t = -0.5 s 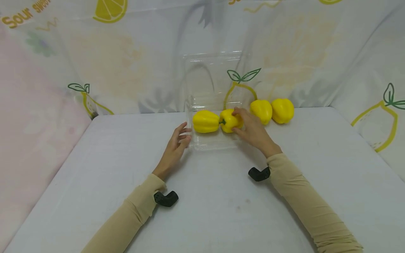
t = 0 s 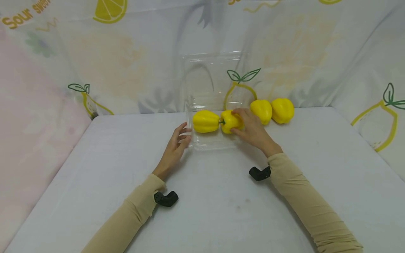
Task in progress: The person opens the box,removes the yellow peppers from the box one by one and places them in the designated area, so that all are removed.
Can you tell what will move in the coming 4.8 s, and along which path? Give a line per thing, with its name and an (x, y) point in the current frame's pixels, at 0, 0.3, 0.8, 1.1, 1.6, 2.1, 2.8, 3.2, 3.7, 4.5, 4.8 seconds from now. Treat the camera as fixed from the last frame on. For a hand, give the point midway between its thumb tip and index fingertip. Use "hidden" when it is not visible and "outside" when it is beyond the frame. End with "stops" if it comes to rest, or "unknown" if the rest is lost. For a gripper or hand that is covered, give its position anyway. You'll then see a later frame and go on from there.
yellow bell pepper: (232, 122) (233, 123) (233, 123) (234, 120) (235, 117) (236, 115) (237, 115) (238, 118) (242, 114) stops
right hand: (228, 122) (228, 123) (227, 123) (228, 121) (230, 117) (233, 114) (236, 112) (238, 112) (242, 107) stops

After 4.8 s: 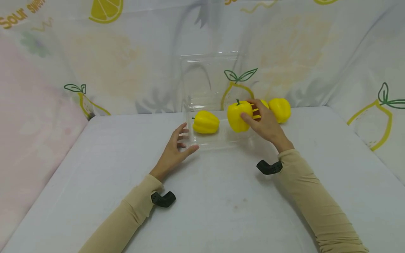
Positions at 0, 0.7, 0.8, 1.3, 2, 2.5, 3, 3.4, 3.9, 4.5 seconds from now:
yellow bell pepper: (240, 116) (247, 115) (247, 115) (251, 114) (255, 114) (258, 114) (261, 115) (262, 115) (263, 116) (265, 120)
right hand: (241, 108) (248, 106) (249, 105) (253, 103) (257, 103) (260, 104) (263, 105) (264, 105) (266, 105) (266, 109)

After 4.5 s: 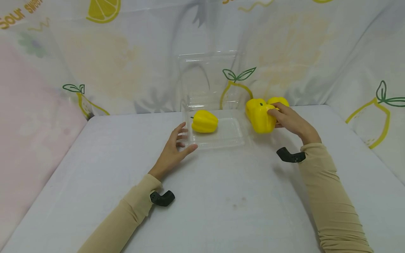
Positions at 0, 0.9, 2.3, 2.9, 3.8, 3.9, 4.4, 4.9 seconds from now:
yellow bell pepper: (263, 119) (264, 121) (264, 126) (264, 128) stops
right hand: (265, 108) (264, 111) (263, 117) (263, 119) stops

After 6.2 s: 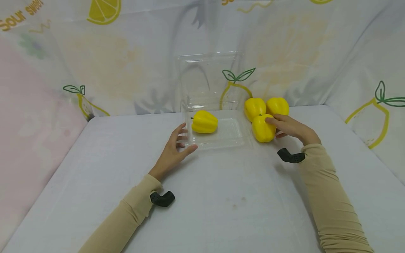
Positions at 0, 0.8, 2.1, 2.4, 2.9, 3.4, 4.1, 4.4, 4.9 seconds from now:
right hand: (263, 121) (263, 109) (237, 114) (230, 118) (221, 122) (212, 121) (208, 122) (206, 125) (202, 122)

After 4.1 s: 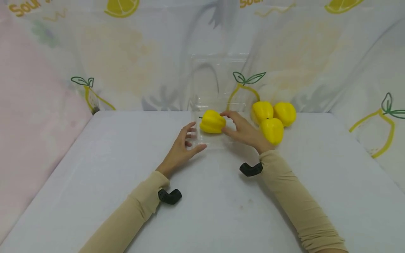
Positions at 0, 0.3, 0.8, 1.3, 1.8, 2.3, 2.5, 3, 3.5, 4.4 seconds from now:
yellow bell pepper: (213, 122) (213, 122) (212, 123) (212, 124) (211, 125) (211, 123) (211, 122) (215, 119) (219, 120) (227, 118)
right hand: (218, 122) (216, 125) (213, 123) (208, 121) (205, 121) (204, 120) (205, 119) (209, 116) (214, 116) (223, 114)

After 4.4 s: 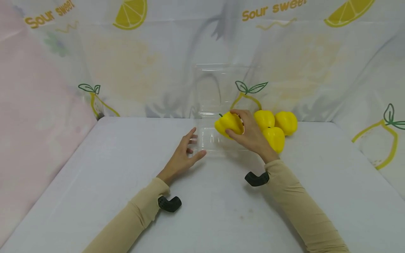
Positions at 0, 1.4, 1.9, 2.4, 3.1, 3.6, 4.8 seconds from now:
yellow bell pepper: (228, 125) (241, 125) (245, 122) (250, 120) (256, 118) (258, 118) (266, 116)
right hand: (225, 122) (238, 121) (242, 119) (248, 116) (255, 113) (258, 112) (269, 109)

